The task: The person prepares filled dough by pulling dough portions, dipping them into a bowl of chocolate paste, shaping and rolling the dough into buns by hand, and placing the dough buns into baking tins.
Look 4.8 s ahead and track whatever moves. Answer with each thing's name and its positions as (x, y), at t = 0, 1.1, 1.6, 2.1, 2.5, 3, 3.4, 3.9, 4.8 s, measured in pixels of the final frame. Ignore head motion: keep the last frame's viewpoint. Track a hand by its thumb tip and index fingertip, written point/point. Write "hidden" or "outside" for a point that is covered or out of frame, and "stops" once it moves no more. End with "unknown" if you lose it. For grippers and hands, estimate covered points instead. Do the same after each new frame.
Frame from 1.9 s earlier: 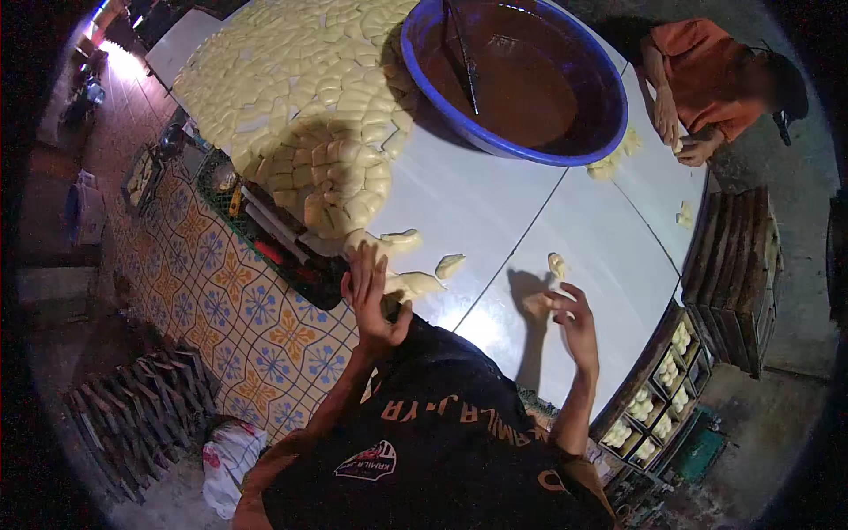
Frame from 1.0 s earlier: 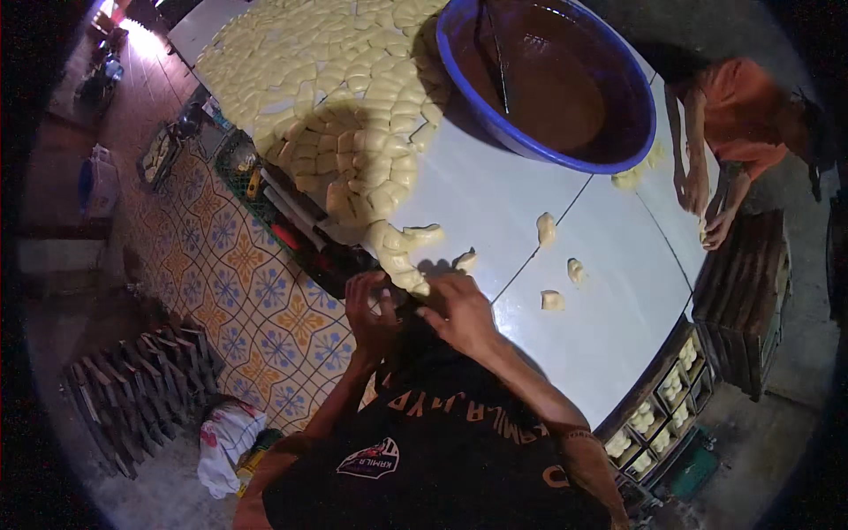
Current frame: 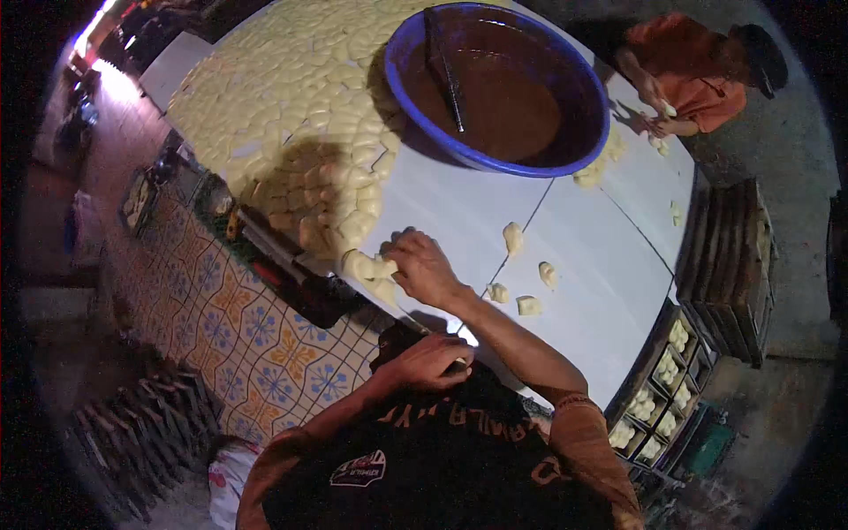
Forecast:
dough piece: hidden hidden hidden hidden (343, 266) (447, 255) (529, 279) (522, 284) (562, 221)
dough piece: hidden (377, 286) (377, 286) (377, 286) (422, 335) (515, 324) stops
dough piece: (358, 265) (358, 265) (377, 278) (548, 237) stops
dough piece: (387, 264) (584, 288) stops
left hand: (466, 368)/(467, 357) (357, 277)/(352, 261) (390, 293)/(361, 253) (349, 284)/(357, 260) (355, 280)/(359, 266) (422, 257)/(426, 227) (490, 288)/(494, 254) (478, 256)/(511, 261) (530, 152)/(555, 201)
right hand: (401, 269)/(394, 253) (558, 328)/(575, 308) (383, 279)/(383, 271) (447, 291)/(437, 274) (438, 341)/(429, 333) (556, 336)/(564, 322) (515, 279)/(528, 262) (504, 285)/(498, 242) (550, 237)/(533, 219)

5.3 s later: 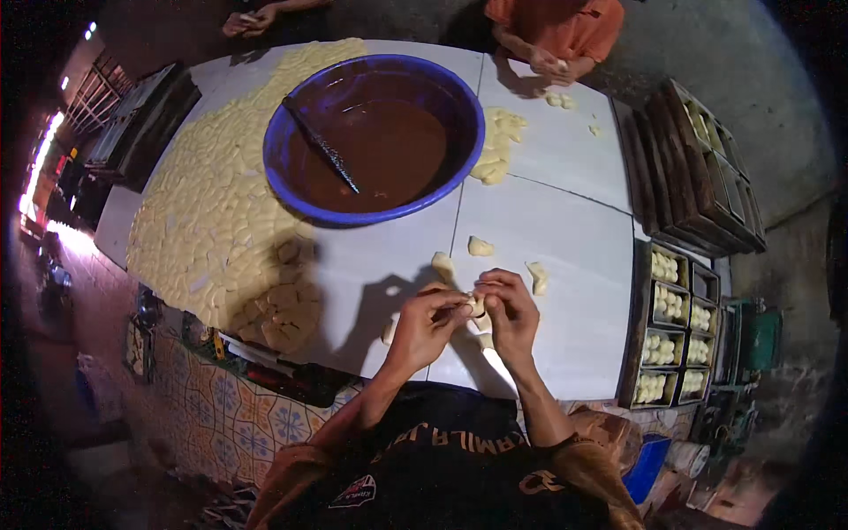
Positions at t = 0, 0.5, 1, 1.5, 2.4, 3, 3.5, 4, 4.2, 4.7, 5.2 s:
dough piece: (474, 306) (489, 341) (568, 303) stops
dough piece: (483, 319) (483, 319) (483, 319) (465, 311) (425, 186) (470, 285) (491, 320) (564, 314) (579, 309) stops
dough piece: (486, 342) (486, 342) (486, 342) (486, 342) (486, 342) (486, 342) (486, 342) (486, 342) (486, 342) (476, 339) (460, 312)
left hand: (465, 308)/(465, 297) (483, 338)/(484, 312) (424, 309)/(425, 298) (455, 314)/(459, 300) (437, 157)/(420, 168) (465, 290)/(465, 278) (491, 318)/(485, 313) (479, 326)/(474, 278) (460, 303)/(449, 264) (439, 307)/(442, 296) (460, 312)/(460, 303)
right hand: (479, 298)/(478, 286) (496, 337)/(491, 315) (555, 324)/(563, 302) (464, 314)/(462, 298) (485, 268)/(478, 239) (480, 290)/(478, 278) (491, 312)/(488, 302) (556, 315)/(563, 300) (583, 314)/(587, 300) (480, 348)/(473, 334) (475, 300)/(468, 285)

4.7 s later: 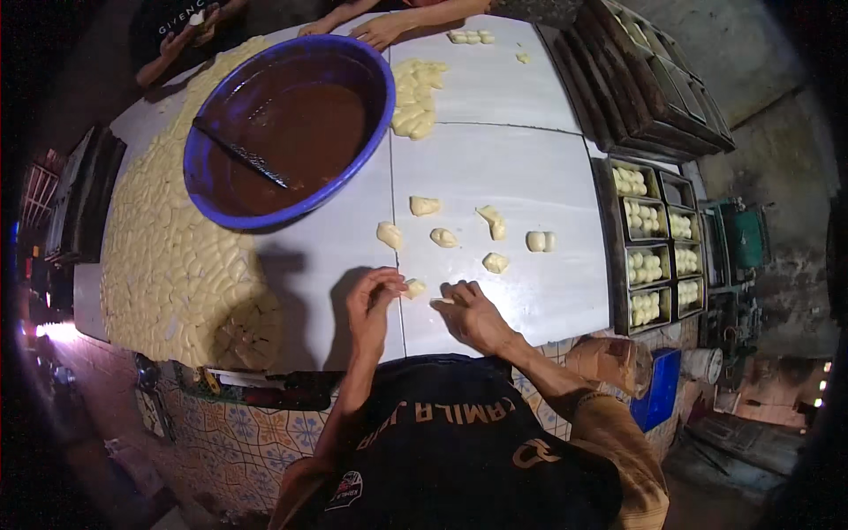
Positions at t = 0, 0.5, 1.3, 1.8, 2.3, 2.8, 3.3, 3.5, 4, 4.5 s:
dough piece: (444, 303) (425, 278) (347, 188) (417, 239) (448, 285) (538, 223) (531, 224) stops
dough piece: (493, 221) (493, 221) (493, 221) (493, 221) (493, 221) (493, 221) (472, 238) (426, 281) (413, 349) (402, 344)
left hand: (394, 282)/(394, 270) (414, 283)/(413, 272) (350, 128)/(343, 145) (411, 243)/(404, 219) (447, 275)/(432, 252) (408, 264)/(399, 234) (411, 276)/(411, 261) (420, 268)/(435, 258) (414, 319)/(428, 333) (394, 311)/(402, 333)
right hand: (451, 312)/(440, 299) (423, 266)/(414, 252) (436, 232)/(431, 195) (423, 247)/(420, 222) (455, 273)/(458, 246) (541, 227)/(546, 212) (475, 232)/(468, 226) (448, 284)/(448, 241) (424, 345)/(413, 328) (422, 334)/(419, 328)

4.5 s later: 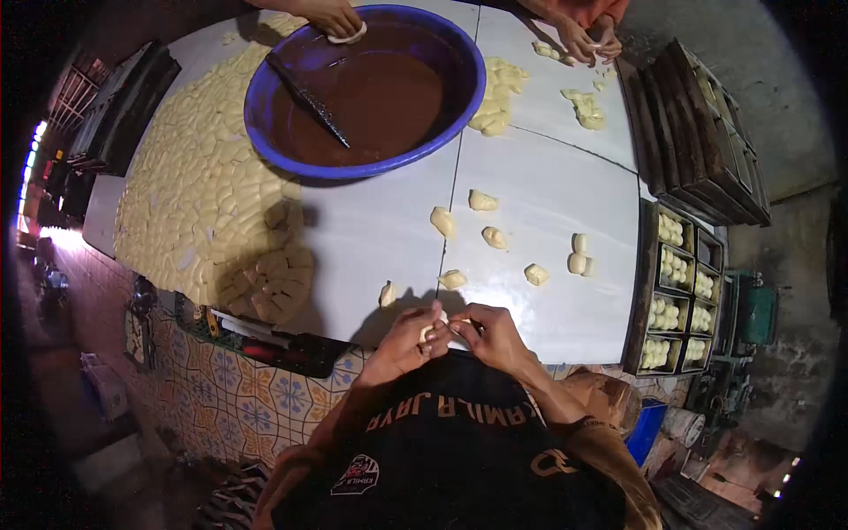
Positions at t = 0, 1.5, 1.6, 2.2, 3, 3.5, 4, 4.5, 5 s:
dough piece: (453, 278) (462, 267) (468, 269) (401, 154) (481, 260) (493, 308) (577, 242) (592, 248) (592, 248)
dough piece: (482, 200) (482, 200) (482, 200) (482, 200) (482, 200) (482, 200) (482, 200) (447, 244) (450, 299)
dough piece: (432, 330) (520, 219) stops
left hand: (431, 296)/(434, 319) (448, 260)/(452, 257) (447, 261)/(452, 258) (422, 96)/(409, 133) (477, 255)/(478, 248) (485, 294)/(489, 250) (411, 245)/(412, 235) (430, 246)/(439, 235) (442, 266)/(465, 270)
right hand: (455, 325)/(452, 318) (455, 263)/(438, 236) (452, 270)/(432, 240) (507, 218)/(473, 186) (491, 246)/(492, 232) (494, 300)/(478, 285) (575, 236)/(579, 224) (454, 254)/(444, 229) (453, 299)/(448, 284)

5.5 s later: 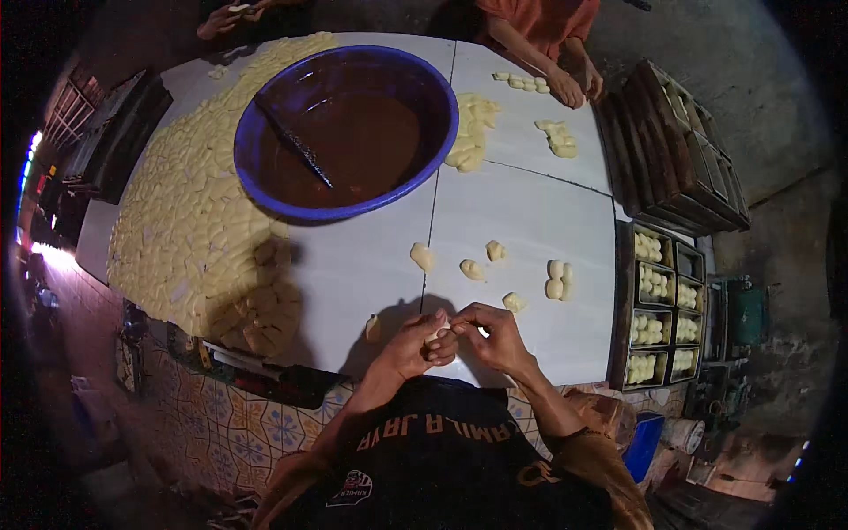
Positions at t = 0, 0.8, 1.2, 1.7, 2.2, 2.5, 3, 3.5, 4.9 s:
dough piece: (439, 331) (435, 302) (439, 295) (435, 192) (403, 178) (430, 243) (474, 307) (545, 314) (553, 310)
dough piece: (496, 250) (496, 250) (496, 250) (496, 250) (496, 250) (496, 250) (496, 250) (496, 250) (456, 269)
left hand: (437, 305)/(443, 331) (392, 274)/(433, 268) (440, 293)/(438, 286) (378, 163)/(427, 170) (390, 126)/(414, 174) (417, 227)/(431, 231) (464, 302)/(462, 296) (470, 315)/(469, 275) (414, 258)/(437, 253)
right hand: (459, 324)/(455, 317) (438, 308)/(431, 286) (452, 272)/(436, 267) (474, 276)/(441, 228) (458, 244)/(443, 223) (449, 261)/(443, 249) (465, 309)/(462, 290) (533, 318)/(541, 299) (443, 285)/(445, 234)

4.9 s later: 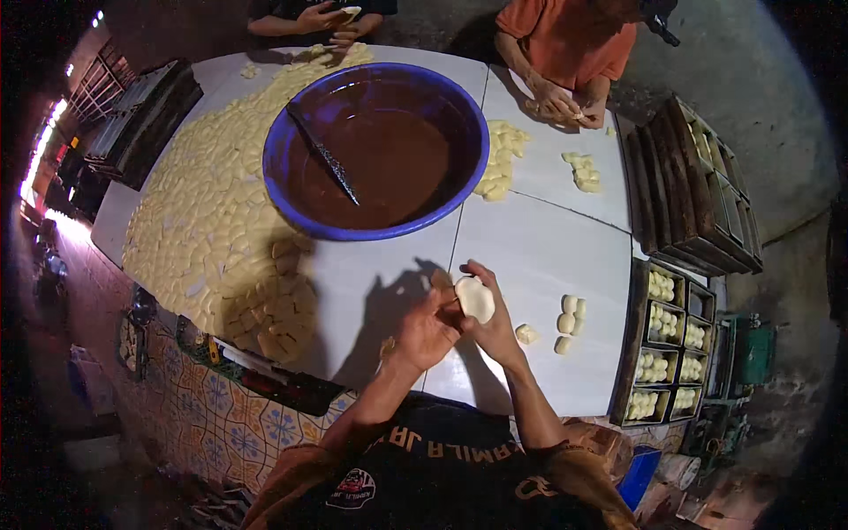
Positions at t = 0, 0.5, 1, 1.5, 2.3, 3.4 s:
dough piece: (474, 299) (461, 298) (440, 281) (402, 218) (477, 319) (568, 344)
left hand: (434, 284)/(457, 282) (449, 291)/(458, 286) (423, 262)/(439, 264) (427, 165)/(411, 206) (465, 319)/(470, 304) (440, 316)/(444, 310)
right hand: (461, 315)/(467, 264) (473, 304)/(478, 277) (481, 315)/(492, 270) (466, 305)/(475, 272) (488, 308)/(491, 296) (568, 351)/(576, 338)

